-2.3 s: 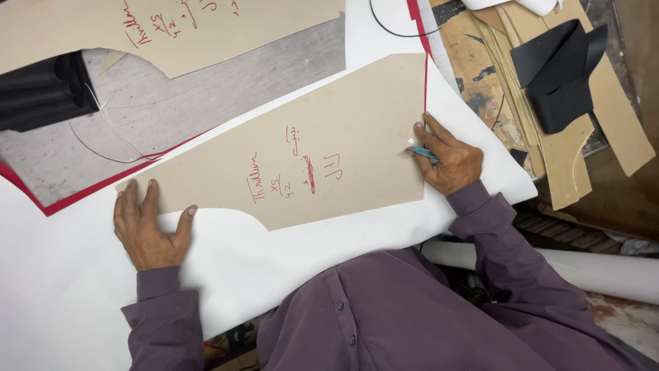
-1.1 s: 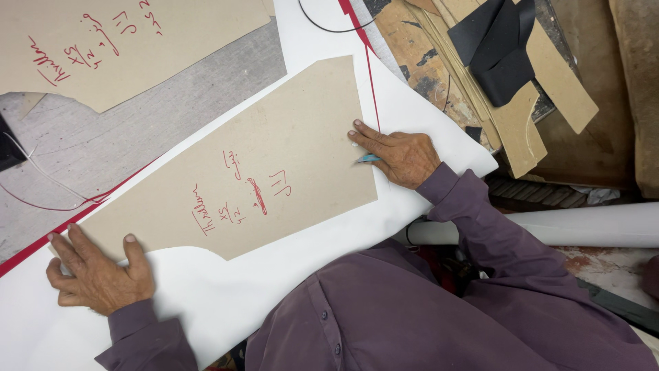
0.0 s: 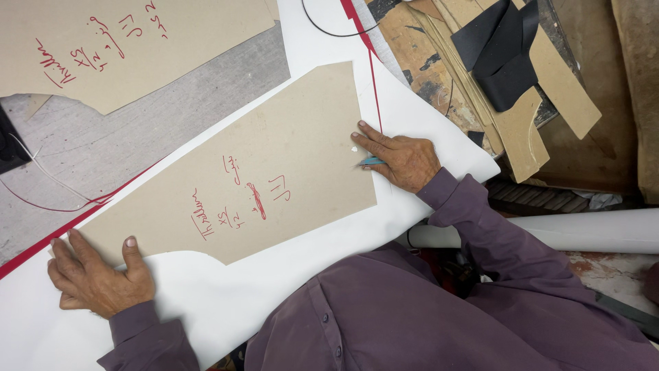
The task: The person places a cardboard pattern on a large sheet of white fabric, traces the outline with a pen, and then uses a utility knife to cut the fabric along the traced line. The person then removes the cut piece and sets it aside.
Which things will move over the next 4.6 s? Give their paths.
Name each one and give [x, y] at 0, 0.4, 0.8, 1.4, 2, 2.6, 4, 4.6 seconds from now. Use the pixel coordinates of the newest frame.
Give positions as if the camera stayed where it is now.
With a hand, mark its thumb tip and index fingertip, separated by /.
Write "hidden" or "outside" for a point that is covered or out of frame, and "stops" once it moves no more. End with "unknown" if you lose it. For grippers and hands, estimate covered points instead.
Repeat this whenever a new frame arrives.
beige cardboard pattern with red writing: [247, 180] [245, 180] [248, 180] [249, 181] [268, 168] [267, 171] [252, 179] [213, 199]
teal utility knife: [372, 162] [369, 163] [419, 123] [414, 121] [373, 143] [376, 138] [413, 99] [62, 227]
left hand: [130, 239]/[71, 237] [129, 241]/[74, 240] [128, 241]/[74, 238] [129, 241]/[74, 239] [140, 231]/[69, 234] [145, 227]/[74, 242] [176, 220]/[105, 225] [180, 219]/[115, 223]
right hand: [364, 172]/[352, 136] [365, 171]/[353, 138] [397, 104]/[376, 121] [393, 95]/[365, 123] [360, 144]/[359, 127] [363, 137]/[361, 121] [368, 42]/[361, 49] [87, 243]/[78, 261]

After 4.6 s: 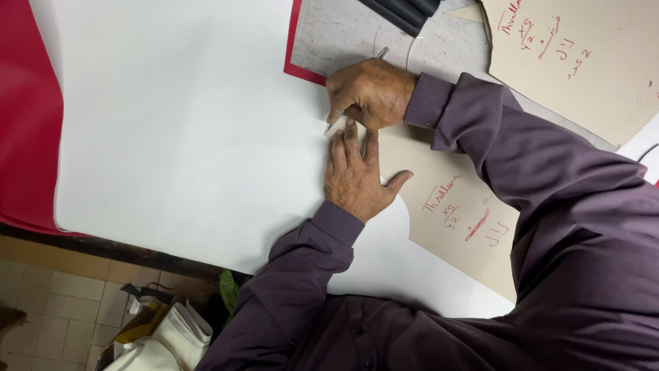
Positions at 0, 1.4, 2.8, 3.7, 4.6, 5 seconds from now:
beige cardboard pattern with red writing: [474, 201] [493, 203] [477, 204] [476, 215] [473, 222] [473, 221]
teal utility knife: [355, 93] [378, 113] [464, 225] [367, 185] [388, 200] [417, 243]
left hand: [410, 175]/[370, 125] [407, 183]/[350, 118] [389, 171]/[352, 118] [334, 119]/[394, 142] [355, 125]/[400, 149] [359, 123]/[400, 147]
right hand: [346, 118]/[330, 122] [356, 115]/[356, 101] [448, 227]/[470, 199] [355, 183]/[347, 162] [375, 193]/[369, 170] [410, 232]/[410, 214]

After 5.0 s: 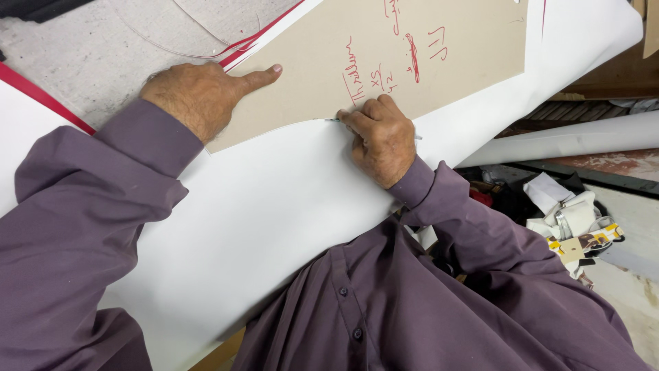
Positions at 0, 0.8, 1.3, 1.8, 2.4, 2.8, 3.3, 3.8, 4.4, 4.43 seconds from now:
beige cardboard pattern with red writing: [396, 54] [391, 55] [388, 49] [390, 40] [373, 42] [374, 48] [374, 49] [374, 44] [367, 50] [367, 50]
teal utility knife: [373, 128] [380, 150] [438, 115] [425, 108] [420, 124] [405, 125] [400, 125] [413, 123] [440, 114] [441, 113]
left hand: [215, 95]/[271, 68] [209, 107]/[265, 71] [211, 99]/[255, 70] [341, 108]/[337, 53] [336, 126]/[348, 26] [335, 125]/[353, 16] [335, 126]/[355, 17] [334, 130]/[353, 22] [335, 133]/[348, 29] [334, 133]/[347, 29]
right hand: [359, 125]/[341, 114] [386, 157]/[380, 141] [421, 125]/[430, 97] [409, 115]/[421, 87] [407, 131]/[386, 129] [389, 132]/[372, 131] [388, 132]/[368, 130] [405, 131]/[380, 122] [432, 120]/[408, 111] [433, 119]/[410, 111]

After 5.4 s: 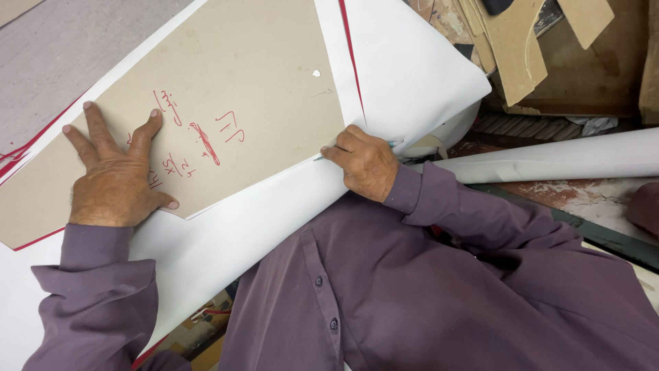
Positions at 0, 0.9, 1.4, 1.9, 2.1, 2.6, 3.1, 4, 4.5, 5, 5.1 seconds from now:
beige cardboard pattern with red writing: [185, 129] [187, 125] [188, 123] [188, 125] [188, 127] [194, 116] [192, 118] [207, 110] [209, 109] [213, 106] [216, 108]
teal utility knife: [355, 151] [373, 128] [372, 130] [375, 156] [377, 162] [344, 86] [334, 74] [344, 64] [343, 62] stops
left hand: [173, 213]/[159, 120] [173, 213]/[153, 118] [175, 212]/[153, 118] [173, 212]/[150, 120] [175, 212]/[152, 118] [174, 212]/[159, 114] [176, 210]/[162, 114] [190, 204]/[178, 106] [189, 201]/[179, 104] [185, 198]/[178, 100] [182, 195]/[176, 98]
right hand: [350, 158]/[325, 149] [369, 138]/[370, 113] [367, 135]/[370, 112] [370, 156]/[373, 134] [372, 162]/[374, 141] [324, 97]/[316, 57] [317, 82]/[309, 47] [335, 68]/[326, 38] [338, 65]/[328, 35] [338, 58]/[327, 32] [339, 56]/[329, 33]

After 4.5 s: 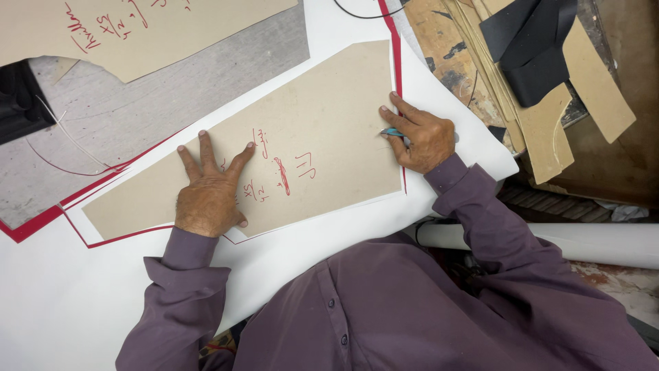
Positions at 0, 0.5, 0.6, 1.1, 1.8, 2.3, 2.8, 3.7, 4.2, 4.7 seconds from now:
left hand: [240, 229]/[252, 148] [237, 225]/[252, 144] [235, 222]/[252, 142] [195, 208]/[142, 191] [185, 207]/[130, 196] stops
right hand: [387, 134]/[383, 111] [389, 129]/[383, 109] [389, 128]/[384, 109] [390, 124]/[389, 110] [392, 123]/[390, 107] [394, 122]/[391, 107] [393, 124]/[390, 107] [389, 123]/[389, 108] stops

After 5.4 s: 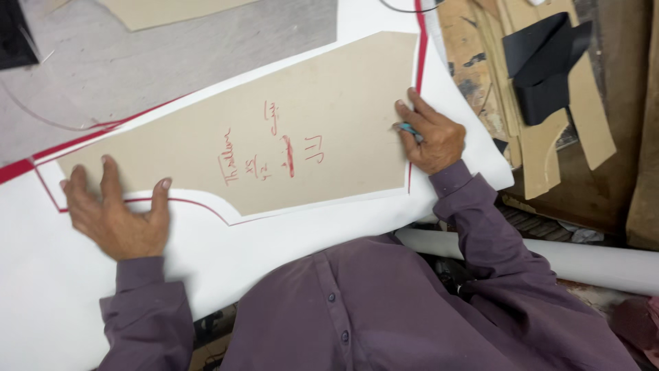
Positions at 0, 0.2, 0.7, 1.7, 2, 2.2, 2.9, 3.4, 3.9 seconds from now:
beige cardboard pattern with red writing: [280, 138] [275, 135] [281, 137] [297, 127] [293, 113] [298, 114] [301, 109] [272, 154] [276, 146]
teal utility knife: [408, 129] [408, 130] [406, 130] [231, 109] [178, 110] [181, 109] [191, 108] [261, 86] [334, 59]
left hand: [165, 188]/[110, 169] [162, 191]/[110, 173] [166, 187]/[111, 166] [229, 182]/[122, 137] [233, 182]/[126, 140] [232, 181]/[127, 139] [231, 183]/[130, 143] [224, 190]/[123, 152] [220, 194]/[115, 158]
right hand: [401, 125]/[401, 104] [400, 128]/[399, 105] [400, 125]/[400, 105] [225, 122]/[198, 115] [155, 120]/[143, 119] [163, 120]/[150, 121] [179, 121]/[157, 120] [253, 101]/[234, 98] [319, 67]/[303, 68]

